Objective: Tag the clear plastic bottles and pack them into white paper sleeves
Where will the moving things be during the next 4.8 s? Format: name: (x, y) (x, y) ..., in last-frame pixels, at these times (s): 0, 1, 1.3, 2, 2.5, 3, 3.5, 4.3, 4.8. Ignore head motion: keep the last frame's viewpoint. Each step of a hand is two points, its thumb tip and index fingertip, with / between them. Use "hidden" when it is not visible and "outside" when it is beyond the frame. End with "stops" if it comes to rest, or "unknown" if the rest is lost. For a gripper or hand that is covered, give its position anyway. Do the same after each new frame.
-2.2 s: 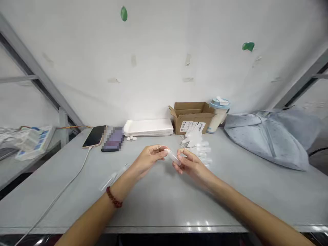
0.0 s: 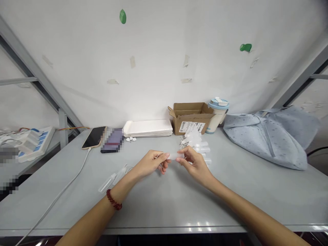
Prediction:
clear plastic bottle: (175, 157) (177, 160) (185, 144) (192, 146) hidden hidden hidden hidden hidden
white cap with string loop: (168, 157) (171, 160) (178, 144) (185, 145) hidden hidden hidden hidden hidden
clear plastic bottle: hidden (125, 182) (125, 182) (125, 182) (125, 182) (125, 182) (133, 180) (168, 163) (173, 162)
white cap with string loop: (128, 139) (128, 139) (129, 140) (130, 140) (133, 149) (143, 145) (143, 144) (161, 153) (164, 155)
left hand: (171, 154)/(169, 166) (173, 162)/(175, 162) (140, 143)/(143, 139) (128, 146)/(132, 143) (132, 151)/(135, 152) (147, 146)/(145, 147) (151, 144)/(149, 145) (164, 152)/(166, 154) (167, 155)/(168, 158)
right hand: (178, 158)/(179, 155) (178, 153)/(183, 160) (185, 147)/(187, 146) (190, 149)/(189, 148) (180, 158)/(176, 154) (147, 194)/(140, 181) (130, 195)/(130, 188) (170, 170)/(165, 170) (174, 160)/(171, 163)

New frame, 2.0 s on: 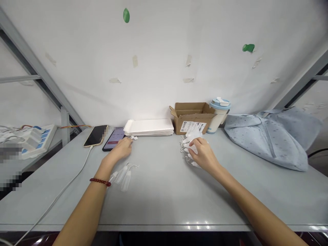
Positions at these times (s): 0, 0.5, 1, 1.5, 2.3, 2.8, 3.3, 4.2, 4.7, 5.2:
clear plastic bottle: (126, 180) (126, 180) (126, 180) (134, 179) (169, 162) (174, 160) (173, 159) (173, 160) (174, 157) (174, 154)
white cap with string loop: (132, 139) (135, 147) (145, 144) (145, 142) (163, 151) (166, 154) (167, 154) (167, 158) (168, 155) (166, 153)
left hand: (129, 145)/(133, 142) (133, 149)/(136, 150) (148, 145)/(146, 146) (152, 143)/(150, 144) (165, 151)/(167, 153) (169, 154)/(169, 157) (168, 151)/(169, 158) (170, 153)/(166, 167) (172, 158)/(171, 160) (168, 149)/(164, 161)
right hand: (191, 148)/(190, 148) (181, 158)/(177, 153) (148, 192)/(141, 179) (131, 193)/(131, 186) (171, 169)/(166, 169) (175, 159)/(172, 162) (175, 157)/(176, 158) (174, 159)/(174, 158) (175, 153)/(178, 157) (174, 156)/(175, 153)

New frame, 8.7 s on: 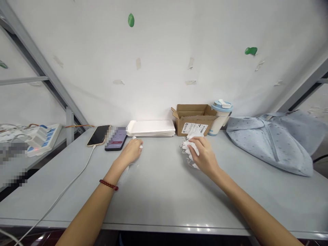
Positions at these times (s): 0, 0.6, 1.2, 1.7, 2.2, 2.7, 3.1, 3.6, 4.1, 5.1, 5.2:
clear plastic bottle: hidden (123, 177) (142, 171) (167, 165) (168, 162) (169, 164) (169, 164) (169, 165) (172, 160) stops
white cap with string loop: (141, 146) (141, 140) (145, 141) (158, 149) (164, 152) (166, 155) (164, 159) (166, 160) stops
left hand: (140, 147)/(143, 145) (145, 143)/(144, 140) (148, 143)/(149, 141) (161, 150)/(162, 152) (166, 152)/(166, 152) (167, 156)/(167, 156) (166, 158)/(164, 161) (168, 158)/(161, 165) (168, 156)/(168, 158) (169, 159)/(170, 157) (169, 159)/(170, 157)
right hand: (190, 146)/(188, 143) (122, 186)/(121, 174) (135, 181)/(138, 177) (166, 174)/(163, 171) (169, 168)/(166, 169) (172, 169)/(169, 170) (172, 169)/(169, 170) (172, 170)/(168, 170) (174, 160)/(170, 158) (174, 156)/(173, 157) (174, 155)/(174, 157)

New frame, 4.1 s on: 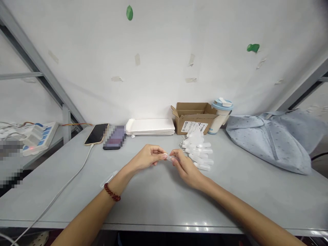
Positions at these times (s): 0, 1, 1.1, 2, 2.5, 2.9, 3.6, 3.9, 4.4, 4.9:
clear plastic bottle: (172, 159) (174, 158) (174, 158) (174, 158) (174, 157) (179, 148) (177, 151) (175, 154) stops
white cap with string loop: (166, 156) (167, 156) (167, 157) (167, 155) (164, 163) (167, 168) (166, 153) stops
left hand: (168, 155)/(167, 157) (169, 158)/(170, 156) (169, 158)/(169, 156) (170, 156)/(170, 155) (169, 149)/(166, 161) (165, 150)/(162, 150) (170, 156)/(167, 156) (169, 153)/(166, 159) (170, 152)/(169, 156) (171, 153)/(170, 157)
right hand: (173, 159)/(169, 157) (174, 155)/(173, 155) (174, 154)/(174, 156) (175, 152)/(174, 155) (175, 152)/(174, 155) (179, 147)/(181, 147) (177, 154)/(176, 150) (177, 156)/(173, 154) stops

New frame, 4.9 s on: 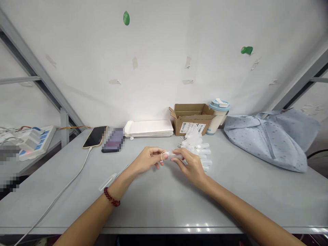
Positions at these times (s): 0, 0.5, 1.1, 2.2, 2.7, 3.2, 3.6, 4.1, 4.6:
clear plastic bottle: (174, 156) (173, 157) (172, 155) (190, 141) (200, 137) hidden hidden hidden hidden
white cap with string loop: (167, 155) (168, 156) (167, 155) (182, 140) hidden hidden hidden hidden hidden
left hand: (169, 154)/(169, 158) (170, 156)/(167, 164) (169, 152)/(168, 160) (155, 145)/(155, 145) (130, 142)/(136, 139) (130, 144)/(135, 143) stops
right hand: (174, 157)/(172, 154) (173, 155)/(173, 163) (174, 152)/(173, 157) (188, 141)/(185, 142) (195, 137)/(192, 132) (189, 140)/(189, 133) (177, 153)/(175, 147) (177, 154)/(174, 148) (176, 155)/(172, 149)

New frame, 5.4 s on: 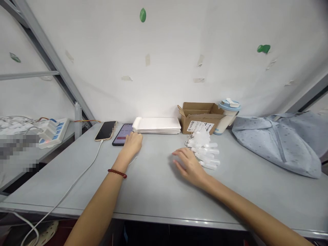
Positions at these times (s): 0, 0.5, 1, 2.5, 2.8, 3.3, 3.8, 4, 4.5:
clear plastic bottle: (125, 170) (124, 172) (132, 175) (180, 149) (180, 152) (181, 153) stops
white cap with string loop: hidden (140, 132) (143, 131) (171, 152) (174, 151) (176, 151) stops
left hand: (138, 140)/(141, 141) (139, 132)/(143, 129) (143, 132)/(144, 130) (173, 152)/(172, 157) (175, 150)/(176, 151) (178, 153)/(178, 153) (178, 151)/(179, 154) (178, 150)/(176, 161) (178, 154)/(180, 157)
right hand: (176, 161)/(172, 156) (126, 176)/(124, 175) (134, 174)/(131, 174) (187, 146)/(187, 149) (184, 151)/(183, 152) (184, 148)/(181, 155) stops

